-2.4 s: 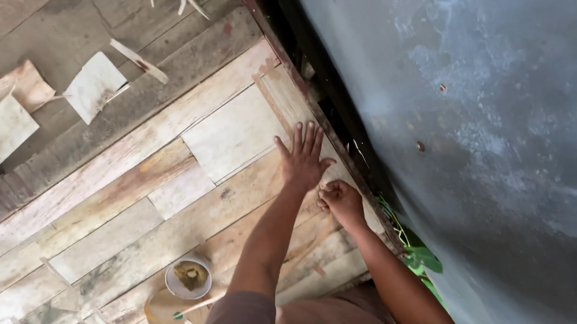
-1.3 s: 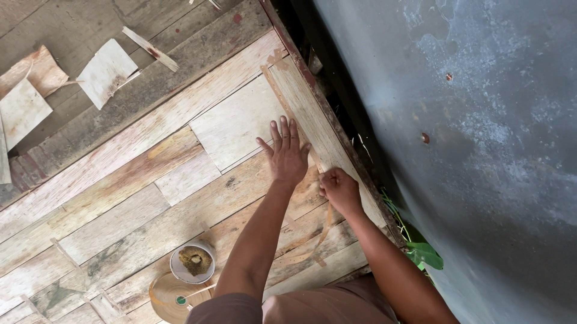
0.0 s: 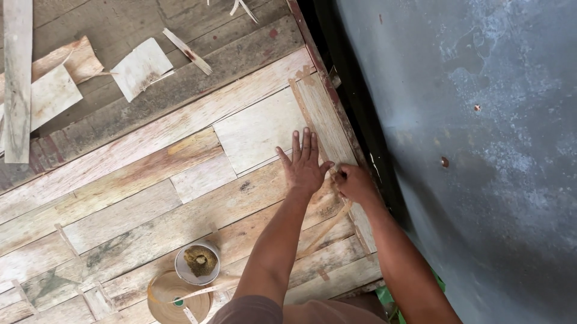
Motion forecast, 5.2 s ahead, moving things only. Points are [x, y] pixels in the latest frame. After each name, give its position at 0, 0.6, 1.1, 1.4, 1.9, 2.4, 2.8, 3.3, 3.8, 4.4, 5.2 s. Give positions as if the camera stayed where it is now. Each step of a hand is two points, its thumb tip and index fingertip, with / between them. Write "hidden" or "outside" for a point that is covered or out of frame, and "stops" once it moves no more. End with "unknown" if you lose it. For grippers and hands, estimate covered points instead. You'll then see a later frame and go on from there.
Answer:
brown paper tape strip: [336, 176] [337, 154] [340, 152] [340, 152] [294, 189] [220, 271] [193, 280] [204, 266] [208, 266] [227, 279] [334, 223]
left hand: [333, 161]/[313, 134] [318, 141]/[309, 117] [318, 114]/[305, 93] [316, 109]/[302, 86] [288, 186]/[289, 182] [202, 267]/[200, 262] [158, 282]/[151, 271] [212, 295]/[203, 268] [214, 289]/[204, 262] [201, 286]/[206, 263] [298, 247]/[292, 226]
right hand: [333, 175]/[335, 182] [322, 157]/[341, 147] [323, 158]/[342, 151] [324, 158]/[340, 153] [296, 199]/[298, 187] [235, 278]/[236, 275] [223, 283]/[227, 280] [216, 276]/[225, 272] [217, 270]/[224, 267] [241, 289]/[245, 285] [344, 243]/[342, 247]

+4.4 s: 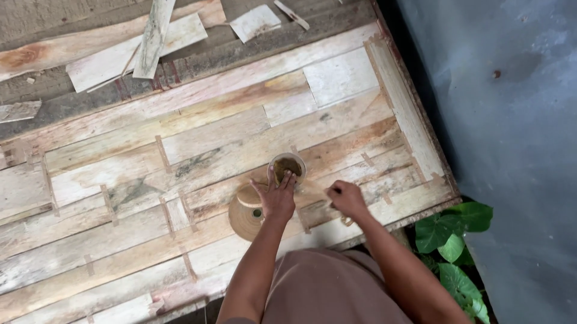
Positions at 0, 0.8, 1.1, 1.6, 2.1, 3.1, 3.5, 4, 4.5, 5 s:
brown paper tape strip: [313, 187] [404, 144] [405, 132] [405, 135] [405, 138] [411, 136] [411, 138] [409, 136] [411, 142] [418, 152]
left hand: [288, 194]/[292, 175] [374, 164]/[369, 146] [390, 150]/[386, 127] [405, 133]/[401, 113] [411, 132]/[404, 112] [415, 122]/[402, 110] [412, 119]/[403, 110] [408, 117]/[404, 102] [410, 143]/[408, 133] [411, 142]/[409, 134]
right hand: [328, 193]/[327, 195] [413, 160]/[411, 167] [415, 149]/[411, 155] [414, 149]/[411, 154] [412, 151]/[410, 155] [410, 151]/[409, 159] [409, 151]/[408, 159] [409, 152]/[407, 160] [415, 149]/[414, 157] [420, 148]/[418, 155]

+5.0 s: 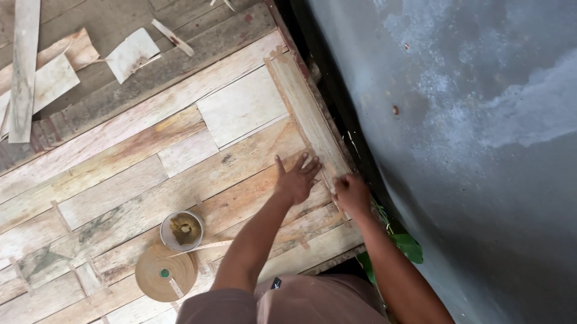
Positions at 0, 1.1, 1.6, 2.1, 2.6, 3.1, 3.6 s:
brown paper tape strip: [332, 187] [332, 148] [310, 150] [218, 217] [168, 235] [163, 228] [173, 222]
left hand: [318, 180]/[321, 166] [308, 134]/[286, 112] [293, 148]/[281, 132] [203, 212]/[206, 214] [130, 227]/[136, 223] [172, 255]/[160, 234] [197, 253]/[192, 229]
right hand: [333, 183]/[333, 189] [320, 162]/[335, 154] [314, 157]/[311, 153] [226, 227]/[226, 214] [205, 258]/[212, 249] [191, 250]/[200, 251] [189, 245]/[197, 246]

